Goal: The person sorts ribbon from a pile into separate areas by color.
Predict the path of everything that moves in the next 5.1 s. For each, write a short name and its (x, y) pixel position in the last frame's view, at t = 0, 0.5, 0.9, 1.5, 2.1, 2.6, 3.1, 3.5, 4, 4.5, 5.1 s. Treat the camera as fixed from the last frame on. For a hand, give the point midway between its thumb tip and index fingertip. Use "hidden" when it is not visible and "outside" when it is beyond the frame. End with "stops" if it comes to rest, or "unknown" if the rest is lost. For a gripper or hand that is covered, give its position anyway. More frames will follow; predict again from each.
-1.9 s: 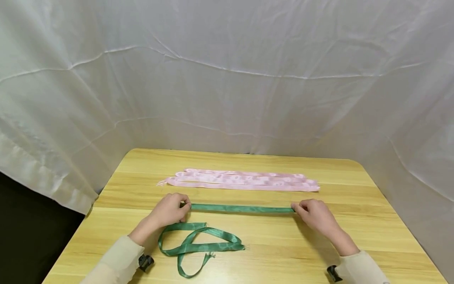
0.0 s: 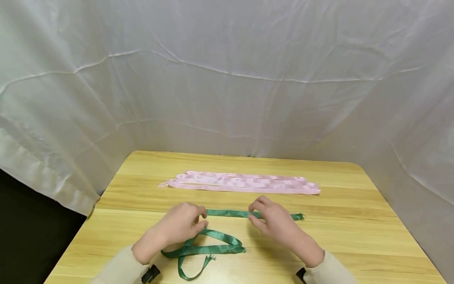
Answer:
green satin ribbon: (189, 243) (189, 243) (216, 240) (217, 231) (211, 216) (217, 210) (221, 204) (225, 200) (232, 213) (235, 221) (235, 220)
left hand: (209, 220) (215, 236) (211, 239) (219, 230) (208, 221) (197, 214) (196, 212) (189, 211) (188, 221) (193, 225) (184, 220)
right hand: (250, 215) (228, 231) (222, 241) (221, 233) (236, 218) (252, 212) (257, 208) (267, 205) (279, 214) (286, 223) (287, 224)

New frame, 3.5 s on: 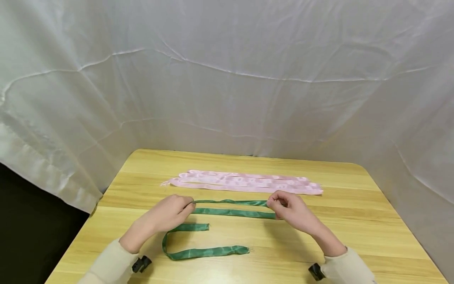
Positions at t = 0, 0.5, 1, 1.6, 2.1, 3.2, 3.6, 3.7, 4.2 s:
green satin ribbon: (228, 201) (235, 214) (237, 222) stops
green satin ribbon: (175, 256) (175, 256) (175, 256) (175, 256) (175, 256) (175, 256) (175, 256) (218, 251) (221, 250)
left hand: (192, 210) (190, 220) (195, 224) (187, 219) (186, 217) (212, 225) (214, 246) (216, 254) (216, 253)
right hand: (269, 205) (281, 214) (288, 224) (289, 224) (289, 221) (241, 226) (227, 248) (227, 253) (230, 248)

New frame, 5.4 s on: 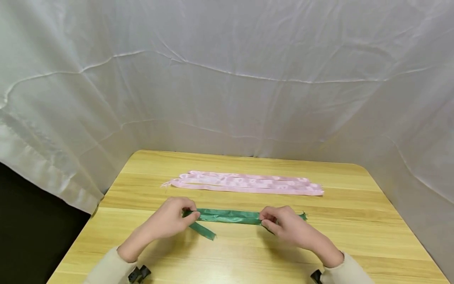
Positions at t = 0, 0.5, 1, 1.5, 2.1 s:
green satin ribbon: (227, 219) (235, 218) (237, 221) (237, 226) (237, 227)
left hand: (199, 217) (187, 214) (181, 218) (182, 222) (181, 223)
right hand: (261, 222) (281, 220) (291, 224) (292, 230) (293, 229)

